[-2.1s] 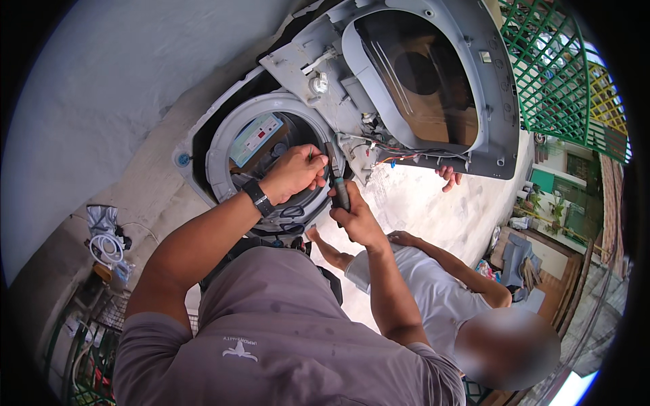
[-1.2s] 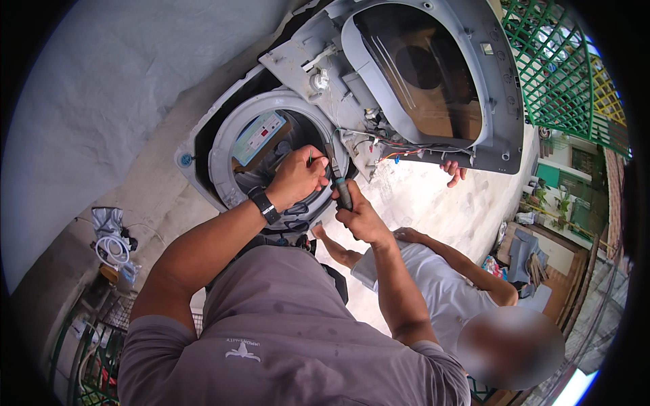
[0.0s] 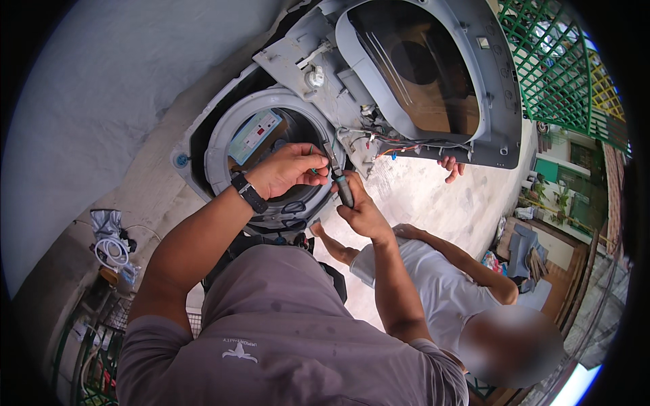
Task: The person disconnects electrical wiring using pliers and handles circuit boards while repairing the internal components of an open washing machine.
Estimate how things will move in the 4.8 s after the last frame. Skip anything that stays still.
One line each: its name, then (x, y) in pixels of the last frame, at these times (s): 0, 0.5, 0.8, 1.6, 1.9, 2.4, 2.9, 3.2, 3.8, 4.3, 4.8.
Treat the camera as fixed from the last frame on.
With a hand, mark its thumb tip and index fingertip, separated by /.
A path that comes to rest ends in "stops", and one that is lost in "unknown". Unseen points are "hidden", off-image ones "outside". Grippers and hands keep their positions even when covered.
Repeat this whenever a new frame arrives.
pliers with teal and grey handles: (339, 177) (340, 178) (341, 178) (347, 150) (349, 148) (351, 149) (352, 149) (353, 148) (358, 148) (357, 147) (340, 187)
thin green wires with white connector: (318, 166) (321, 155) (317, 169) (325, 160) (324, 163) (328, 163) (328, 162) (328, 162) (331, 164) (330, 162) (327, 145)
right hand: (340, 211)/(333, 187) (344, 211)/(334, 187) (348, 206)/(338, 184) (334, 164)/(332, 165) (335, 165)/(334, 167) (337, 164)/(335, 166) (338, 166)/(336, 164) (339, 166)/(337, 164) (342, 163)/(341, 160) (341, 165)/(340, 161) (331, 208)/(329, 195)

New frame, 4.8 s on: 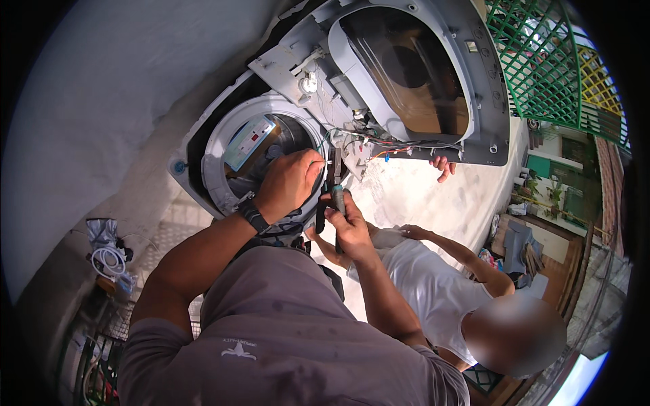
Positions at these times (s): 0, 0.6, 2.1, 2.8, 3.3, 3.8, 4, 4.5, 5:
thin green wires with white connector: (322, 150) (319, 151) (316, 160) stops
left hand: (321, 166)/(320, 161) (316, 170)/(315, 167) (317, 165)/(316, 172) (318, 165)/(316, 170) (316, 169)/(314, 175) stops
right hand: (327, 211)/(325, 198) (321, 216)/(322, 206) (326, 215)/(324, 200) (330, 217)/(322, 196) (329, 216)/(323, 202) (330, 219)/(321, 199) (328, 220)/(321, 204) (334, 224)/(321, 201) (335, 223)/(330, 209)

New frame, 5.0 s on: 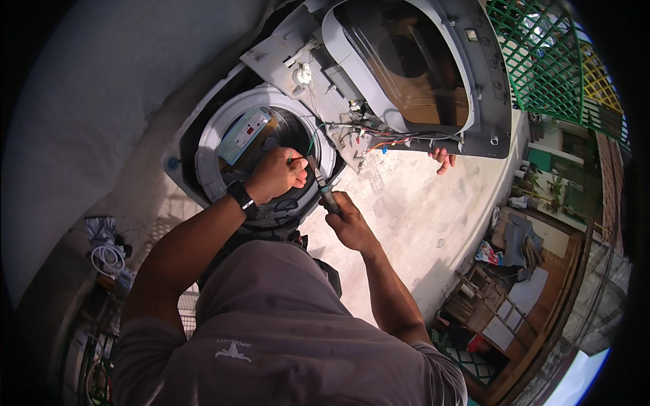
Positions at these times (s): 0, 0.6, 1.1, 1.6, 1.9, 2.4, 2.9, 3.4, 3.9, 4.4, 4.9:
pliers with teal and grey handles: (324, 188) (322, 191) (323, 191) (329, 191) (329, 196) (331, 199) (333, 194) (329, 196) (327, 198) (329, 201) (333, 201)
thin green wires with white connector: (308, 154) (310, 154) (311, 155) (315, 159) (315, 162) (314, 164) (317, 158) (314, 154) (316, 154) (319, 158) (325, 155)
left hand: (306, 161)/(306, 166) (306, 161)/(306, 165) (309, 160)/(309, 164) (313, 163)/(312, 170) (314, 167)/(311, 174) (313, 170)/(309, 176) (313, 165)/(314, 171) (311, 167)/(313, 164) (312, 170)/(315, 166) (317, 176)/(318, 173) (324, 173)/(323, 168)
right hand: (331, 217)/(325, 203) (326, 222)/(325, 209) (323, 222)/(322, 209) (336, 221)/(330, 205) (336, 225)/(333, 212) (339, 230)/(336, 215) (340, 227)/(334, 211) (336, 228)/(331, 213) (332, 233)/(326, 214) stops

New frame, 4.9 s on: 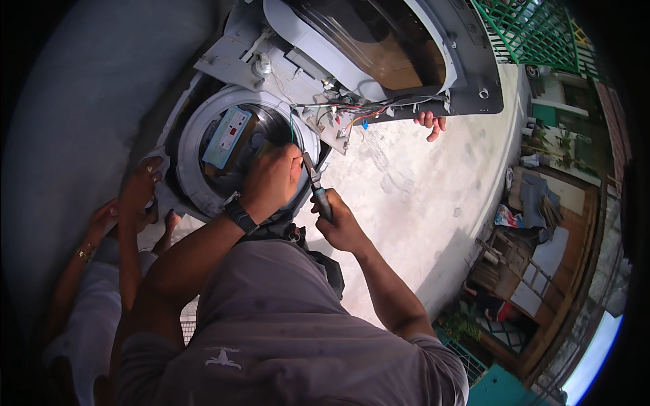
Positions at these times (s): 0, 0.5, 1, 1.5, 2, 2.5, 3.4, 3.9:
pliers with teal and grey handles: (318, 189) (317, 184) (316, 183) (315, 183) (313, 183) (315, 184) (318, 150) (315, 148)
thin green wires with white connector: (296, 143) (298, 144) (297, 146) (298, 148) (296, 143) (295, 145) (296, 163) (295, 162)
left hand: (299, 162)/(296, 157) (300, 168)/(297, 166) (299, 169)/(297, 166) (302, 164)/(299, 162) (301, 162)/(297, 155) (295, 167)/(293, 157) (296, 178)/(296, 168) (292, 176)/(294, 165)
right hand: (322, 222)/(317, 205) (322, 220)/(316, 199) (321, 216)/(318, 200) (314, 218)/(313, 201) (315, 217)/(311, 201) (313, 214)/(308, 197) (309, 164)/(305, 170) (304, 167)/(301, 171)

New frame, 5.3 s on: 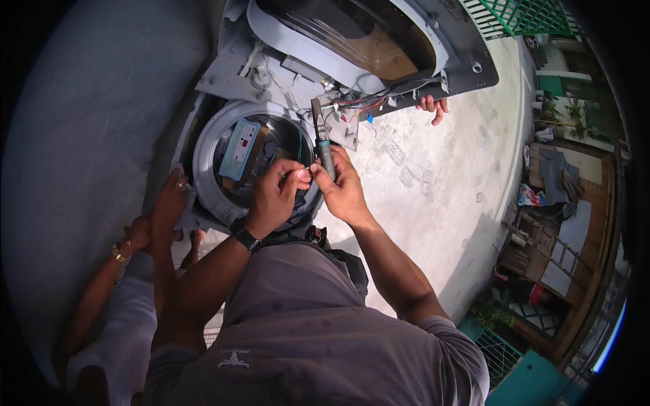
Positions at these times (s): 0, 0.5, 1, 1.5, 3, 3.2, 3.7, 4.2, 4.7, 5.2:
pliers with teal and grey handles: (323, 144) (325, 144) (329, 150) (317, 182) (312, 184) stops
thin green wires with white connector: (306, 164) (305, 165) (300, 160) (301, 156) (294, 162) stops
right hand: (314, 170)/(316, 165) (315, 166)/(314, 165) (320, 179)/(318, 170) (319, 220)/(311, 200) (317, 215)/(314, 205) (318, 216)/(314, 205) (318, 217)/(308, 198) (318, 220)/(311, 204) stops

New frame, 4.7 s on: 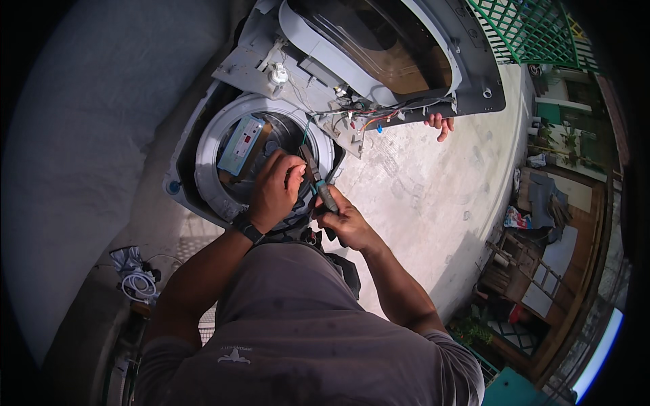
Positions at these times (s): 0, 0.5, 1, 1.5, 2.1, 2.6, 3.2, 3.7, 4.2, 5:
right hand: (320, 218)/(317, 205) (319, 217)/(318, 206) (320, 222)/(315, 208) (320, 222)/(316, 209) (322, 222)/(314, 206) (327, 225)/(323, 212) (331, 228)/(325, 215) (330, 223)/(321, 204) stops

